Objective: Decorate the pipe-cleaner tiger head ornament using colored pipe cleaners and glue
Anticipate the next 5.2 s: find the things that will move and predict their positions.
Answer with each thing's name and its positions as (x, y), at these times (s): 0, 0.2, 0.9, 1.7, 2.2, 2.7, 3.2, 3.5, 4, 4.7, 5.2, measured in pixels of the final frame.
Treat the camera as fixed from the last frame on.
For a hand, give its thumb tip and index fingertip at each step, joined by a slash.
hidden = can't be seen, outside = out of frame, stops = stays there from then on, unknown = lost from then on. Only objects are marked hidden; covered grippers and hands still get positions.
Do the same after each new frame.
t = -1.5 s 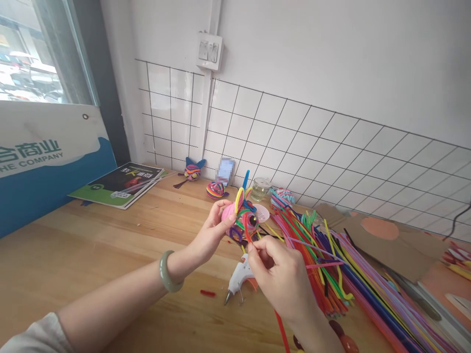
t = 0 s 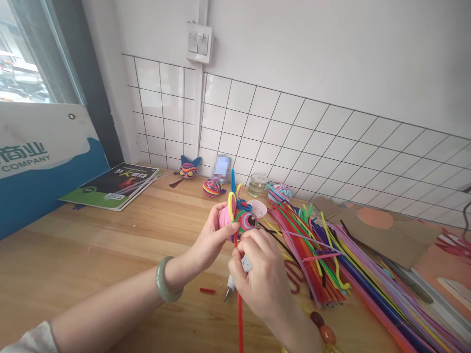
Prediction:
multicolored tiger head ornament with yellow ears: (237, 219) (237, 219) (236, 221) (242, 229) (241, 234) (242, 234) (242, 234) stops
long red pipe cleaner: (241, 312) (241, 312) (288, 330) (298, 329) (295, 328) (294, 325) (290, 321) (290, 316) (290, 314) (293, 312) (295, 314)
left hand: (239, 222)/(232, 207) (238, 223)/(232, 208) (235, 220)/(231, 210) (243, 230)/(241, 219) (244, 234)/(243, 223) (246, 235)/(245, 224) (245, 237)/(244, 224) (245, 237)/(248, 221) (248, 243)/(247, 220) stops
right hand: (241, 248)/(237, 262) (240, 249)/(236, 261) (245, 243)/(241, 252) (252, 244)/(250, 254) (250, 247)/(241, 233) (251, 248)/(243, 238) (251, 250)/(246, 238) (254, 247)/(249, 239) (254, 246)/(250, 237) (257, 248)/(251, 236) (258, 248)/(253, 237)

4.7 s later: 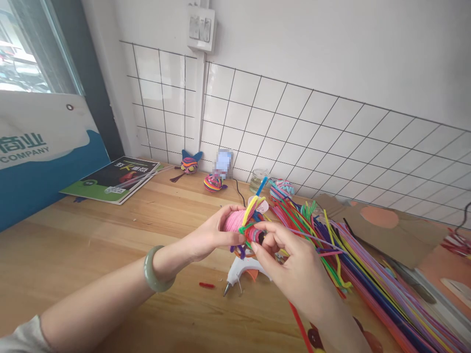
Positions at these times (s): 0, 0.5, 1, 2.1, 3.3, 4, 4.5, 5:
multicolored tiger head ornament with yellow ears: (245, 228) (246, 228) (245, 228) (240, 228) (238, 221) (237, 223) stops
long red pipe cleaner: (294, 312) (296, 314) (294, 314) (288, 309) (266, 247) (260, 246) (260, 247) hidden
left hand: (248, 240)/(248, 215) (249, 242)/(248, 215) (248, 235)/(248, 217) (244, 229)/(241, 214) (238, 218)/(240, 207) (242, 224)/(241, 203) (245, 223)/(242, 216) (246, 228)/(242, 218)
right hand: (258, 245)/(252, 233) (259, 245)/(254, 234) (258, 245)/(251, 235) (247, 247)/(244, 222) (249, 237)/(250, 248) (246, 239)/(250, 248) (247, 238)/(251, 250) (246, 240)/(240, 227)

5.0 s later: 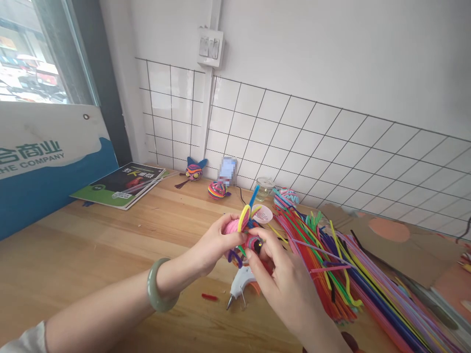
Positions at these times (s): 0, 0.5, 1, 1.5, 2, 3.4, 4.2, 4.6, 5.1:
long red pipe cleaner: hidden hidden hidden hidden hidden (254, 240) (299, 306) stops
left hand: (251, 238)/(248, 227) (248, 238)/(253, 223) (253, 244)/(255, 221) (251, 244)/(255, 223) (252, 239)/(254, 228) (248, 225)/(255, 223) (247, 240)/(250, 223) (246, 240)/(250, 223) (247, 234)/(248, 223)

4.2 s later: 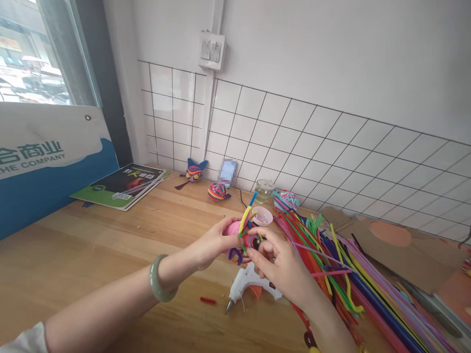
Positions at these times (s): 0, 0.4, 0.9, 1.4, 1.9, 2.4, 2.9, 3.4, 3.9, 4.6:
multicolored tiger head ornament with yellow ears: (243, 236) (243, 237) (243, 237) (243, 238) (242, 237) (242, 237) (242, 238) (241, 237) (238, 233) (226, 233)
long red pipe cleaner: (299, 312) (299, 313) (299, 316) (299, 317) (299, 319) (295, 317) (295, 316) (292, 313) (281, 302) (245, 276)
left hand: (246, 243)/(250, 225) (246, 243)/(249, 226) (246, 237)/(248, 226) (246, 238)/(247, 226) (245, 238)/(246, 225) (246, 237)/(246, 226) (249, 227)/(249, 227) (251, 230)/(249, 226) (243, 227)/(244, 220) (218, 228)/(232, 220)
right hand: (249, 250)/(244, 237) (249, 249)/(244, 238) (247, 249)/(243, 238) (248, 250)/(244, 235) (247, 250)/(244, 237) (246, 249)/(242, 236) (246, 248)/(243, 237) (246, 248)/(242, 236) (246, 257)/(247, 223) (256, 289)/(242, 280)

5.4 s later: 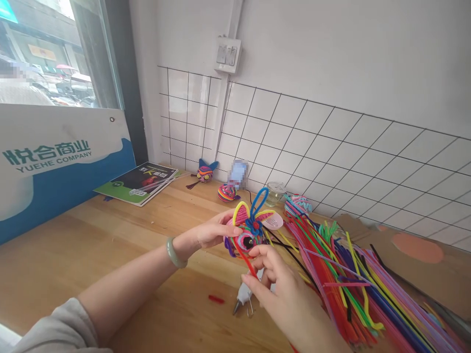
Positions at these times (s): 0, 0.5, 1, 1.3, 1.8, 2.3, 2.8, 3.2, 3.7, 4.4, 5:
multicolored tiger head ornament with yellow ears: (247, 236) (249, 235) (248, 235) (248, 234) (236, 209) (235, 208) (234, 207) (236, 207) stops
long red pipe cleaner: (250, 267) (241, 245) (247, 249) (250, 246) (216, 294) (189, 289) (207, 310) stops
white hot glue gun: (246, 290) (246, 290) (246, 290) (246, 290) (246, 290) (246, 290) (254, 278) (255, 278) (287, 229) (285, 225) (284, 224)
left hand: (242, 233)/(251, 224) (244, 230)/(257, 224) (239, 222)/(255, 225) (241, 241)/(257, 228) (236, 214)/(241, 199) (236, 213)/(238, 198) (233, 207)/(238, 198) (234, 207)/(240, 197) (236, 216)/(236, 194) (245, 221)/(234, 189) (247, 223)/(236, 189)
right hand: (248, 273)/(248, 259) (256, 257)/(245, 248) (258, 256)/(247, 252) (260, 252)/(250, 249) (234, 307)/(226, 316) (208, 304)/(199, 307) (263, 276)/(262, 279) (265, 299)/(274, 291) (298, 239)/(290, 245) (289, 244)/(286, 242) (289, 245)/(294, 241)

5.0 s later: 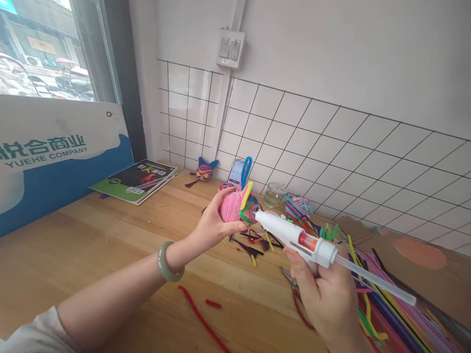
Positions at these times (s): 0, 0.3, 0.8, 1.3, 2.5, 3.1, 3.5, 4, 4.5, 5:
left hand: (248, 227)/(237, 189) (248, 227)/(237, 190) (247, 225)/(237, 189) (248, 227)/(237, 190) (247, 223)/(237, 190) (247, 220)/(236, 189) (246, 218)/(236, 190) (246, 216)/(236, 190) (241, 211)/(232, 189) (245, 217)/(235, 190)

